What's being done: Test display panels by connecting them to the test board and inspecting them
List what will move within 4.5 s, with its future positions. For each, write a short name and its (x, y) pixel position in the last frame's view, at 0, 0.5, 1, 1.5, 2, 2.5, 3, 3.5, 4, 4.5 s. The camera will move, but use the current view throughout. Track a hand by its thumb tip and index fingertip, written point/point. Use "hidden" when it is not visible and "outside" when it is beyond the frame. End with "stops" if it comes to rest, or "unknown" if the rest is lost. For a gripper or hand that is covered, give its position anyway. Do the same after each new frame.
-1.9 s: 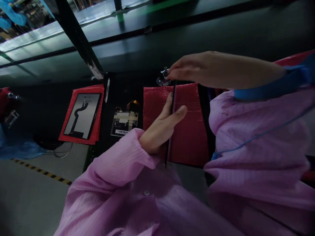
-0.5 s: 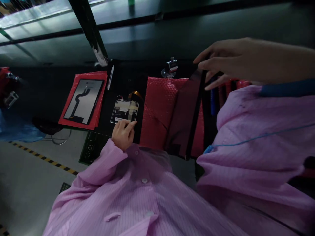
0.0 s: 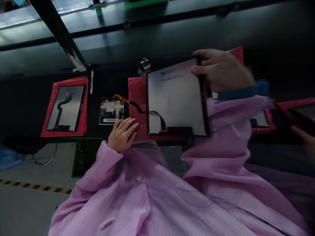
display panel with black flex cable: (176, 100) (166, 76) (145, 121) (145, 121) (145, 121) (145, 121) (145, 121) (145, 121) (160, 102) (161, 71)
red bubble-wrap sleeve: (155, 110) (155, 110) (155, 110) (155, 110) (155, 110) (155, 110) (155, 110) (155, 110) (158, 104) (154, 76)
orange test board ribbon cable: (121, 98) (121, 98) (152, 57) (143, 76) hidden hidden hidden (114, 62) stops
left hand: (208, 132)/(211, 125) (205, 129)/(208, 120) (200, 101)/(205, 93) (199, 92)/(199, 95) (203, 98)/(204, 99) (208, 101)/(207, 105) (207, 101)/(207, 105) (185, 82)/(179, 71) (220, 129)/(215, 112) (204, 122)/(190, 106)
right hand: (259, 75)/(257, 61) (236, 81)/(234, 72) (199, 96)/(200, 87) (203, 98)/(200, 89) (205, 103)/(209, 106) (208, 105)/(209, 106) (206, 104)/(209, 106) (225, 81)/(222, 87) (243, 71)/(239, 74) (248, 54)/(243, 65)

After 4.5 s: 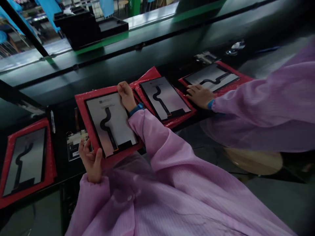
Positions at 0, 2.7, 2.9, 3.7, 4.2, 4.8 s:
display panel with black flex cable: (111, 123) outside stops
red bubble-wrap sleeve: (109, 127) outside stops
right hand: (189, 87)/(191, 93) (190, 125)/(187, 123) (215, 127)/(213, 123) (239, 126)/(240, 122) (224, 130)/(231, 127) (232, 128)/(234, 125)

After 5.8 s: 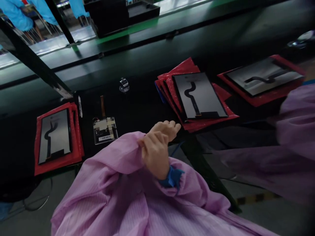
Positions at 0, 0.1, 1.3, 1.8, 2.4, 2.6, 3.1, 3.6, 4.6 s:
display panel with black flex cable: (199, 96) (199, 96) (199, 96) (199, 96) (199, 96) (204, 79) (190, 108) (180, 141) (162, 132)
red bubble-wrap sleeve: (200, 100) (200, 100) (200, 100) (200, 100) (200, 100) (205, 83) (187, 109) (172, 144) (147, 145)
right hand: (213, 141)/(211, 145) (209, 146)/(206, 151) (241, 131)/(238, 134) (259, 123)/(261, 120) (256, 119)/(259, 117) (258, 117)/(256, 120) (242, 124)/(241, 126) (263, 136)/(264, 132) (244, 124)/(244, 119)

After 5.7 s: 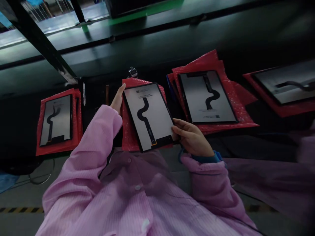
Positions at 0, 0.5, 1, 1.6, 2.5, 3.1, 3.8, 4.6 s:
display panel with black flex cable: (150, 116) (153, 112) (145, 109) (149, 105) (156, 103) stops
red bubble-wrap sleeve: (145, 117) (143, 112) (146, 111) (157, 105) stops
blue pen: (171, 90) (171, 90) (171, 90) (171, 90) (164, 113) (242, 120) (174, 144) (184, 154)
blue pen cap: hidden hidden hidden hidden (150, 124) (149, 162) (145, 153) (152, 160)
left hand: (196, 86)/(208, 92) (196, 92)/(197, 87) (195, 95)/(199, 91) (217, 138)/(204, 121) (222, 140)/(222, 134) (223, 162)/(214, 173) (211, 137)/(209, 138) (214, 141)/(214, 138)
right hand: (241, 128)/(241, 121) (245, 127)/(244, 120) (234, 121)/(234, 116) (238, 115)/(238, 111) (220, 135)/(224, 133) (292, 114)/(280, 126) (221, 124)/(231, 131) (233, 126)/(235, 127)

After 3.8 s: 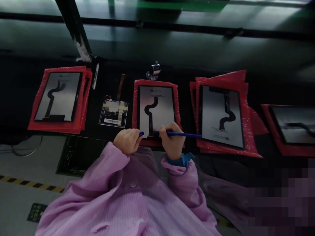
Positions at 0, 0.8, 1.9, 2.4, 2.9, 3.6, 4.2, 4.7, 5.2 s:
blue pen: (178, 134) (191, 148) (283, 56) (234, 60) (238, 70) (208, 159) (189, 174) (213, 175) (205, 98)
blue pen cap: (141, 134) (147, 144) (147, 107) (148, 107) (147, 113) (143, 157) (160, 175) hidden hidden
left hand: (216, 136)/(211, 136) (218, 141)/(217, 137) (211, 135)/(213, 131) (210, 135)/(213, 131) (211, 135)/(213, 132) (216, 142)/(218, 132) (223, 158)/(223, 155) (238, 153)/(233, 160) (199, 97)/(193, 83)
right hand: (230, 126)/(237, 135) (247, 132)/(245, 133) outside (305, 88)/(307, 90) (308, 88)/(311, 89) (255, 131)/(257, 136) (229, 144)/(220, 139) (240, 145)/(221, 136) (253, 98)/(259, 89)

